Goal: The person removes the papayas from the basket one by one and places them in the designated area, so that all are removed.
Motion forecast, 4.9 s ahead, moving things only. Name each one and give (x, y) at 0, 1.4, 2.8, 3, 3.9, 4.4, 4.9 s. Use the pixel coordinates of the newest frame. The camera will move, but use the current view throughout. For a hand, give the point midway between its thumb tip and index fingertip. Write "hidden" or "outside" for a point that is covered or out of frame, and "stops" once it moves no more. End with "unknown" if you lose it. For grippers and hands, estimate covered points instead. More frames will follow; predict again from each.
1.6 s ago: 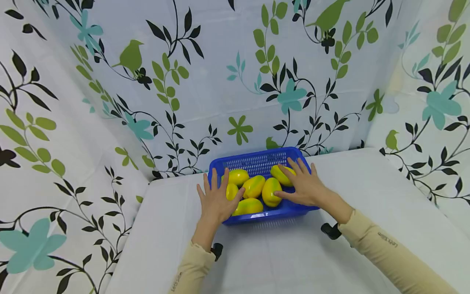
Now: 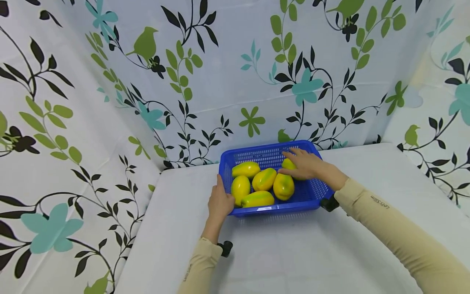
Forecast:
yellow papaya: (289, 167) (293, 168) (327, 154) (328, 159) (330, 168) stops
right hand: (277, 161) (282, 164) (320, 148) (320, 153) (313, 140) (292, 142) (273, 155)

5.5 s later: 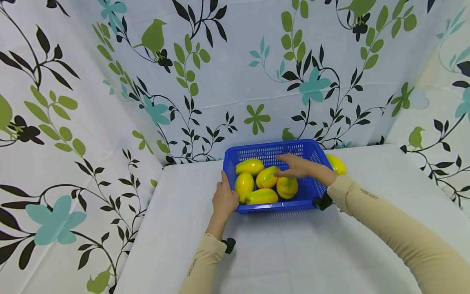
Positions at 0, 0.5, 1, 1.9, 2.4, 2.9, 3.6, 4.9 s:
yellow papaya: (287, 186) (287, 187) (288, 187) (320, 150) (359, 143) (358, 166) (351, 169) (351, 169)
right hand: (271, 166) (273, 181) (276, 184) (309, 150) (346, 146) (346, 164) (341, 166) (276, 157)

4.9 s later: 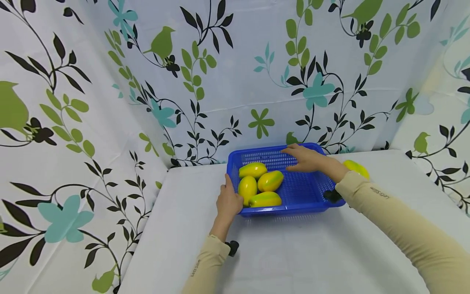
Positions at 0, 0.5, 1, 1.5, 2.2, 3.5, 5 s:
yellow papaya: (253, 171) (253, 171) (253, 171) (251, 170) (254, 167) (357, 147) (376, 171)
right hand: (280, 160) (264, 169) (254, 169) (248, 170) (253, 165) (354, 147) (367, 157)

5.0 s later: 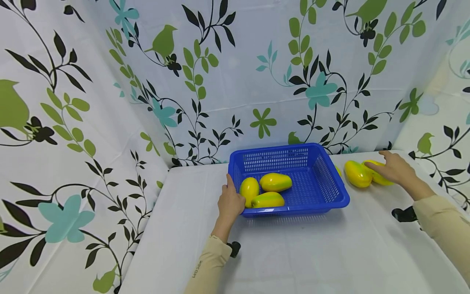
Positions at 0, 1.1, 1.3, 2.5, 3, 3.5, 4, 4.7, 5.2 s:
yellow papaya: (275, 182) (275, 182) (275, 182) (273, 182) (271, 183) (273, 183) (280, 178) (316, 168) (354, 173)
right hand: (370, 158) (306, 151) (296, 155) (267, 180) (267, 181) (269, 181) (277, 175) (313, 163) (349, 168)

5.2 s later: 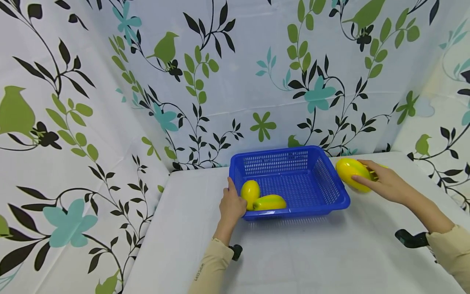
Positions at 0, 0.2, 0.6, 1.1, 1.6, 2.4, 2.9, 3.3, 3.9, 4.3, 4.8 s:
yellow papaya: (354, 175) (362, 189) (363, 204) (360, 208) stops
right hand: (349, 170) (358, 184) (354, 197) (348, 200) (345, 186) (306, 168) (282, 164) (270, 170) (255, 181) (253, 198) (256, 206)

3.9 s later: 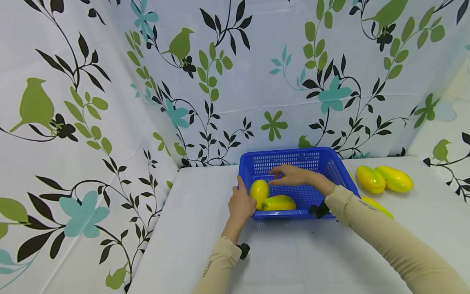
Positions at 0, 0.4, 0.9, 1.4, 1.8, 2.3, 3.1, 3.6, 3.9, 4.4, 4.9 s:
yellow papaya: (279, 203) (279, 203) (279, 204) (282, 202) (296, 195) (326, 181) (399, 190) (408, 206) (404, 207) (387, 204) (387, 204)
right hand: (265, 180) (263, 197) (266, 206) (269, 201) (281, 193) (312, 176) (376, 182) (382, 196) (377, 197) (372, 188) (343, 173)

